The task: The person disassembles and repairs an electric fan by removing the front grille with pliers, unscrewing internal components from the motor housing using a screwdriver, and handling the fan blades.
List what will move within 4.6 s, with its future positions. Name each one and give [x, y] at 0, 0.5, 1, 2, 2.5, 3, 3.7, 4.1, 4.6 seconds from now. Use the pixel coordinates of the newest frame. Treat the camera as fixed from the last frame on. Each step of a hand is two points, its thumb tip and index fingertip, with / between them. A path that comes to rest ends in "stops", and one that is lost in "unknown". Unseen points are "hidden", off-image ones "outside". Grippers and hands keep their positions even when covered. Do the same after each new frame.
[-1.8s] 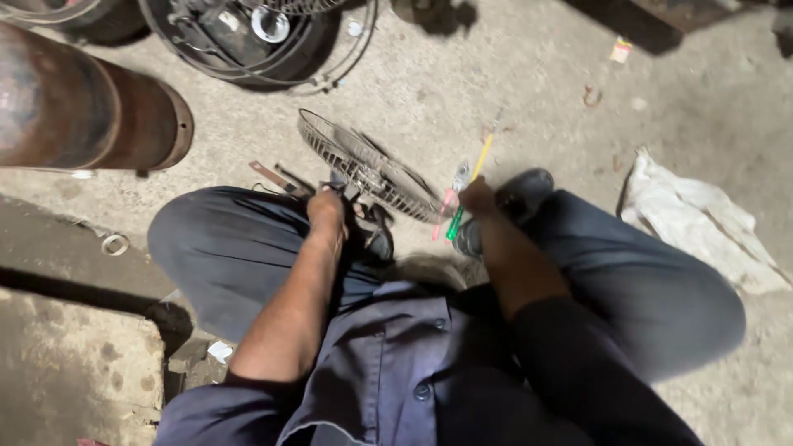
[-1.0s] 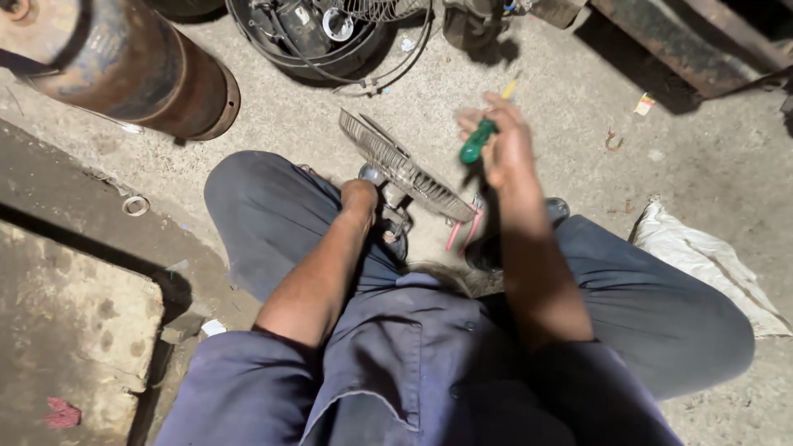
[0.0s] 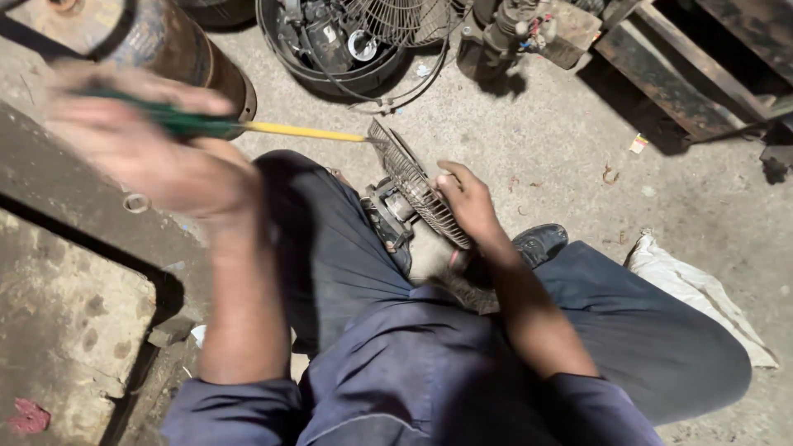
green-handled screwdriver with yellow shaft: [248, 126] [333, 111] [381, 131] [383, 141] [390, 142] [394, 151] [382, 152] [393, 151] [398, 151]
fan motor with wire rear grille: [415, 192] [417, 185] [424, 193] [425, 197] [424, 197] [411, 198] [394, 200] stops
grey four-blade fan propeller: [431, 186] [430, 175] [440, 189] [438, 192] [438, 193] [425, 195] [411, 192] stops
left hand: [109, 123]/[114, 76] [255, 64]/[268, 44] [357, 88]/[365, 94] [364, 104]/[374, 111] [370, 107]/[382, 119] [402, 162]/[401, 143] [354, 164]/[342, 163] [393, 156]/[362, 146] [384, 157]/[370, 158]
right hand: [440, 180]/[439, 163] [437, 185]/[430, 170] [437, 179]/[431, 174] [434, 181]/[429, 176] [434, 182]/[429, 177] [426, 169]/[425, 177] [416, 167]/[411, 171] [416, 169]/[410, 178] [416, 172]/[413, 178]

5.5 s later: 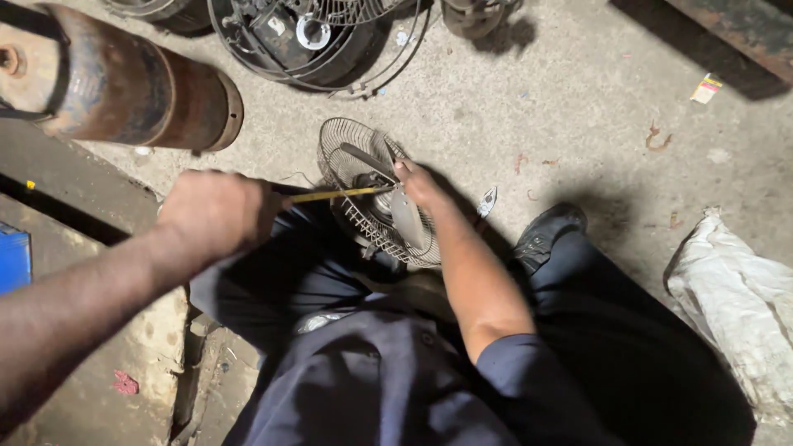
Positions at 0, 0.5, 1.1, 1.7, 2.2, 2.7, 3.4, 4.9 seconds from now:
green-handled screwdriver with yellow shaft: [292, 198] [284, 195] [284, 203] [281, 197] [277, 199] [175, 239] [334, 105] [335, 116]
grey four-blade fan propeller: [396, 187] [388, 182] [385, 181] [383, 179] [383, 180] [383, 180] [385, 173] [375, 183]
left hand: [278, 211]/[250, 213] [270, 201]/[238, 206] [252, 207]/[255, 184] [259, 222]/[236, 217] [255, 223]/[234, 216] [135, 264]/[121, 257] [334, 165]/[322, 162] [335, 173]/[323, 162]
right hand: [396, 161]/[394, 158] [398, 181]/[395, 160] [399, 180]/[396, 158] [398, 176]/[399, 160] [394, 176]/[399, 160] [402, 177]/[400, 156] [400, 169]/[400, 150] [397, 161]/[395, 156]

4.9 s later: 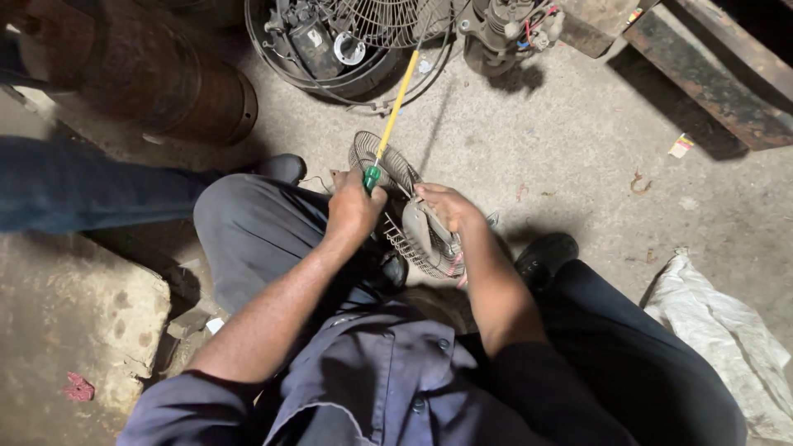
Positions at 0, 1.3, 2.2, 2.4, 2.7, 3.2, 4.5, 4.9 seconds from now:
green-handled screwdriver with yellow shaft: [385, 139] [392, 122] [387, 128] [381, 132] [462, 147] [378, 119] [432, 131] [374, 219]
fan motor with wire rear grille: [399, 211] [408, 207] [405, 205] [401, 200] [394, 201] [402, 211] [492, 190] [496, 189]
grey four-blade fan propeller: [415, 203] [514, 174] [513, 174] [510, 172] [516, 181] stops
left hand: [378, 190]/[365, 179] [379, 183]/[370, 177] [378, 175]/[364, 173] [366, 182]/[343, 184] [454, 187]/[443, 178] [378, 184]/[370, 184] [427, 181]/[417, 172] [342, 232]/[340, 217]
right hand: [419, 189]/[414, 186] [515, 171]/[529, 162] [510, 195]/[506, 175] [516, 182]/[521, 164] [514, 147]/[487, 152] [390, 246]/[409, 207] [556, 204]/[561, 191] [552, 200]/[554, 187]

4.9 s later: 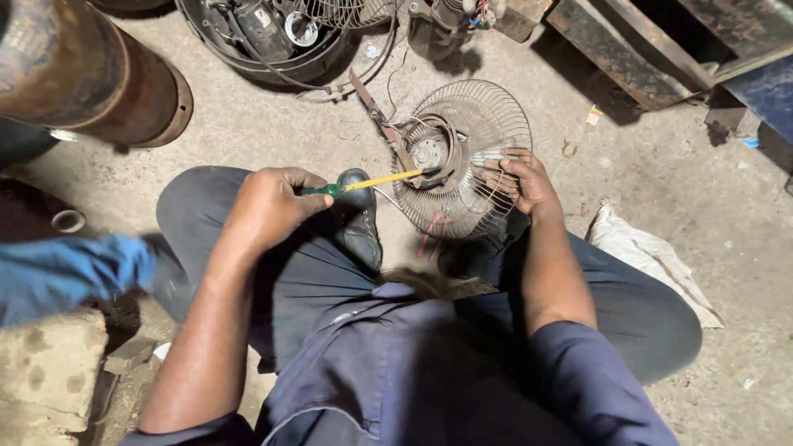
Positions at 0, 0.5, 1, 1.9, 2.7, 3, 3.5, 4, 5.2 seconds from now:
green-handled screwdriver with yellow shaft: [357, 186] [318, 110] [335, 89] [332, 83] [355, 71] [357, 63] [367, 63] [368, 51] [360, 61]
fan motor with wire rear grille: [454, 159] [447, 167] [442, 160] [439, 173] [442, 178] [440, 171] [435, 171] [437, 175] [434, 183]
left hand: [326, 202]/[319, 188] [237, 65]/[244, 69] [245, 15]/[277, 20] [232, 10]/[275, 15] outside outside outside outside outside
right hand: [505, 163]/[504, 152] [501, 157]/[498, 152] [484, 159]/[467, 161] [468, 160]/[451, 160] [452, 175]/[435, 175] [454, 176]/[436, 175] [453, 171]/[436, 169] [463, 155]/[445, 151] [473, 161]/[454, 156]

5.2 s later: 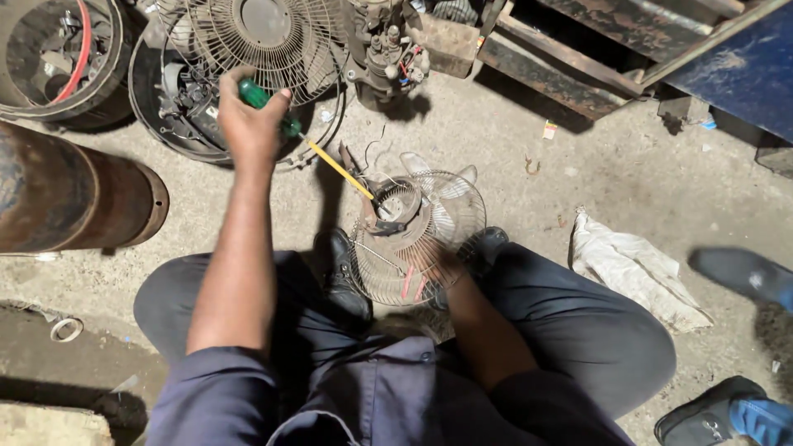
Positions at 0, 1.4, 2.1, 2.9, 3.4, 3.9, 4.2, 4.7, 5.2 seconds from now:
green-handled screwdriver with yellow shaft: [311, 145] [319, 128] [324, 137] [369, 201] [380, 197] [418, 178] [499, 200] [386, 221] [338, 200]
fan motor with wire rear grille: [413, 228] [411, 219] [412, 224] [409, 230] [415, 227] [419, 222] [422, 213] [429, 217] [400, 207]
left hand: [289, 91]/[257, 63] [348, 136]/[341, 125] [355, 143]/[346, 136] [374, 211]/[373, 205] [383, 208]/[386, 203] [427, 192]/[425, 181] [513, 210]/[506, 200] [413, 224]/[397, 212] [363, 209]/[341, 201]
right hand: [443, 200]/[426, 199] [437, 208]/[420, 208] [442, 198]/[423, 197] [442, 202]/[424, 201] [438, 222]/[420, 223] [485, 218]/[471, 208] [510, 213]/[498, 198] [511, 209]/[507, 217] [435, 210]/[430, 210]

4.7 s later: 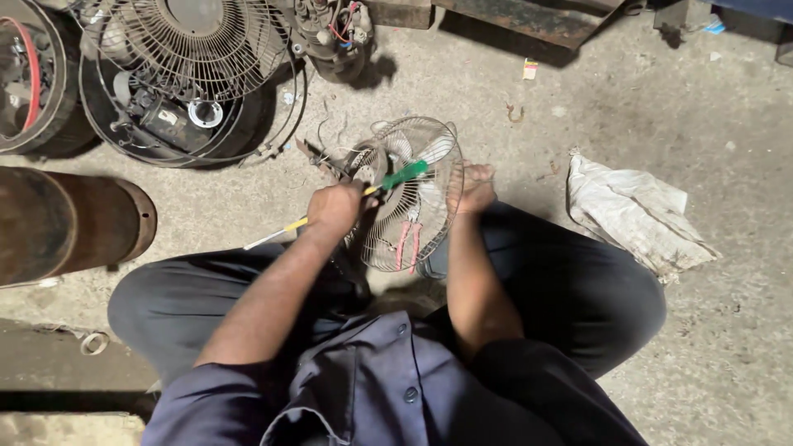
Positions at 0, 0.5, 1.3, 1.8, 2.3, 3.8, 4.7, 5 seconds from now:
green-handled screwdriver with yellow shaft: [344, 202] [291, 189] [304, 209] [275, 204] [205, 115] [251, 111] [232, 93] [228, 88]
fan motor with wire rear grille: [396, 190] [358, 185] [359, 194] [339, 202] hidden hidden hidden hidden
left hand: [374, 201]/[356, 191] [317, 195]/[296, 189] [328, 215]/[321, 203] [286, 206]/[294, 202] [229, 121]/[231, 115] [258, 110]/[271, 106] [234, 94]/[226, 51] [169, 46]/[182, 24]
right hand: [489, 166]/[485, 175] [415, 179]/[410, 181] unknown

